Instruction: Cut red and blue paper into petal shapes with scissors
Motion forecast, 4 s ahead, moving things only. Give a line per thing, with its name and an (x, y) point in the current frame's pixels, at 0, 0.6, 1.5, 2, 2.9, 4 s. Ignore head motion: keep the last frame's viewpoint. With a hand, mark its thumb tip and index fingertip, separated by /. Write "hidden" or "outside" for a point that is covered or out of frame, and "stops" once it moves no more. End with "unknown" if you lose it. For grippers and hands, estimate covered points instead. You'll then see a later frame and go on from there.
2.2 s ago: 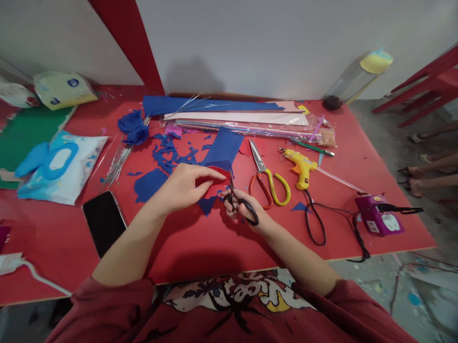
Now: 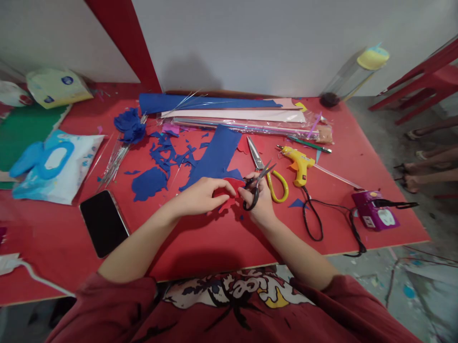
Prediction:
black-handled scissors: (256, 184) (252, 188) (233, 196) (233, 199) (230, 200) (229, 199)
layered red and blue paper piece: (229, 189) (224, 198) (206, 181) (206, 186) (203, 189) (202, 189)
left hand: (228, 197)/(235, 198) (227, 188)/(214, 193) (208, 170)/(202, 174) (208, 176)/(202, 180) (209, 180)/(207, 181) (209, 180)/(206, 180)
right hand: (238, 189)/(248, 180) (233, 195)/(241, 183) (230, 204)/(219, 184) (232, 208)/(218, 195) (231, 208)/(216, 199) (230, 209)/(215, 199)

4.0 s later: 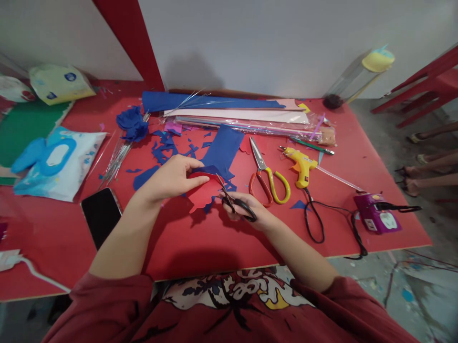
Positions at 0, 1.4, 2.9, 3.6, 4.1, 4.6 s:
black-handled scissors: (231, 199) (238, 196) (244, 190) (238, 196) (237, 197) (235, 199)
layered red and blue paper piece: (205, 189) (214, 187) (221, 189) (213, 188) (212, 193) (209, 195)
left hand: (211, 179)/(209, 180) (218, 176)/(216, 178) (224, 176)/(223, 179) (216, 173)/(215, 168) (218, 179)/(217, 167) (215, 182)/(217, 174)
right hand: (233, 209)/(217, 199) (243, 203)/(232, 201) (230, 194)/(230, 178) (235, 205)/(224, 187) (234, 206)/(228, 196) (233, 208)/(226, 201)

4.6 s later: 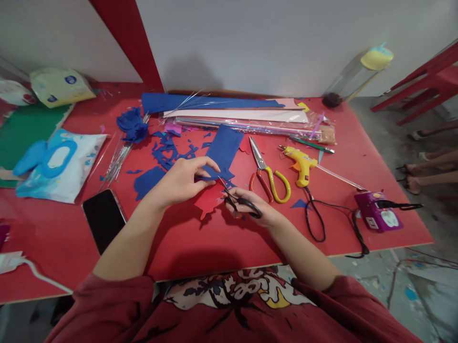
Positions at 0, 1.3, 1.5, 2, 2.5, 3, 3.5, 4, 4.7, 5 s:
black-handled scissors: (235, 199) (241, 195) (241, 195) (243, 194) stops
layered red and blue paper piece: (210, 195) (215, 194) (215, 194) (220, 192) (223, 190) (224, 187) (222, 186) (219, 187) (222, 187) (225, 188)
left hand: (215, 182)/(218, 174) (221, 180)/(219, 170) (221, 181)/(219, 169) (225, 179)/(222, 167) (226, 176)/(223, 166) (227, 172)/(219, 167) (227, 174)/(218, 172) (225, 178)/(216, 175) (227, 174)/(221, 173) (232, 174)/(223, 173)
right hand: (234, 208)/(227, 200) (248, 200)/(237, 199) (247, 199)/(236, 200) (250, 197)/(237, 194) (246, 196)/(235, 191) (251, 197)/(235, 192) (249, 196)/(235, 192) (247, 197)/(231, 195) (247, 197)/(236, 195) (248, 196)/(235, 193)

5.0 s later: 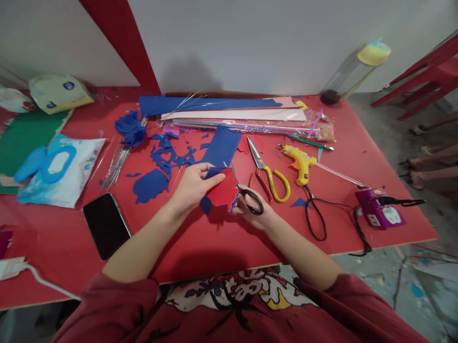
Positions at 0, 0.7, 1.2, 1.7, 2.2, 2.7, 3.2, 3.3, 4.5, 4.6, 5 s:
left hand: (229, 175)/(220, 174) (232, 178)/(224, 176) (235, 178)/(229, 175) (237, 179)/(230, 177) (231, 175)/(224, 175) (232, 175)/(225, 176) (234, 176)/(227, 177) (235, 177)/(227, 178) (234, 177)/(226, 175) (233, 177)/(225, 176) (229, 176)/(218, 178)

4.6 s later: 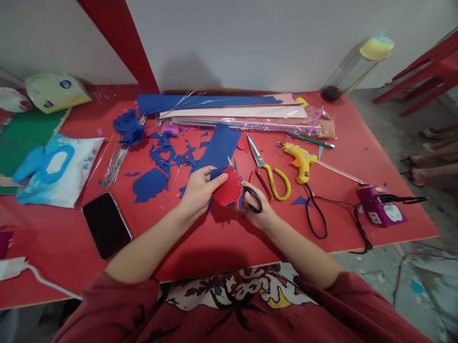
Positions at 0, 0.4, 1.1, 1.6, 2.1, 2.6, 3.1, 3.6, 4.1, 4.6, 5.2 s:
black-handled scissors: (246, 190) (242, 190) (244, 185) (246, 186) (263, 180) (251, 182) (238, 192) (235, 195) (232, 198) (235, 195) (236, 194)
layered red and blue paper piece: (228, 189) (224, 189) (224, 206) (223, 209) (230, 189) (225, 187) (204, 172) (204, 172) (207, 175) (212, 174) (214, 173)
left hand: (233, 176)/(224, 175) (229, 175)/(218, 177) (232, 193)/(226, 191) (230, 199)/(235, 185) (241, 189)/(240, 187) (230, 188)/(229, 190) (212, 173)/(208, 175) (212, 172)/(209, 174) (215, 174)/(213, 176) (218, 174)/(216, 178) (219, 173)/(220, 171)
right hand: (244, 193)/(234, 189) (241, 194)/(234, 189) (245, 190)/(235, 180) (229, 202)/(237, 182) (242, 186)/(257, 173) (234, 188)/(243, 171) (234, 207)/(228, 174) (239, 214)/(223, 183) (241, 217)/(219, 187) (240, 206)/(221, 187) (240, 204)/(221, 187)

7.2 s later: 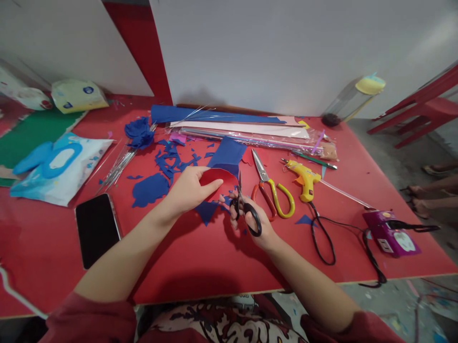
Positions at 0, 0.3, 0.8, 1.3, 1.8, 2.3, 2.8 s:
layered red and blue paper piece: (220, 182) (220, 182) (219, 180) (217, 178) (213, 177) (212, 179) (214, 182)
left hand: (227, 181)/(225, 183) (226, 181)/(225, 182) (225, 180)/(222, 186) (225, 180)/(226, 182) (215, 178)/(216, 162) (212, 181)/(218, 165) (213, 183)/(220, 168)
right hand: (245, 213)/(229, 197) (244, 212)/(230, 196) (242, 211)/(229, 196) (239, 212)/(228, 197) (237, 213)/(225, 200) (240, 215)/(221, 203) (243, 215)/(220, 205)

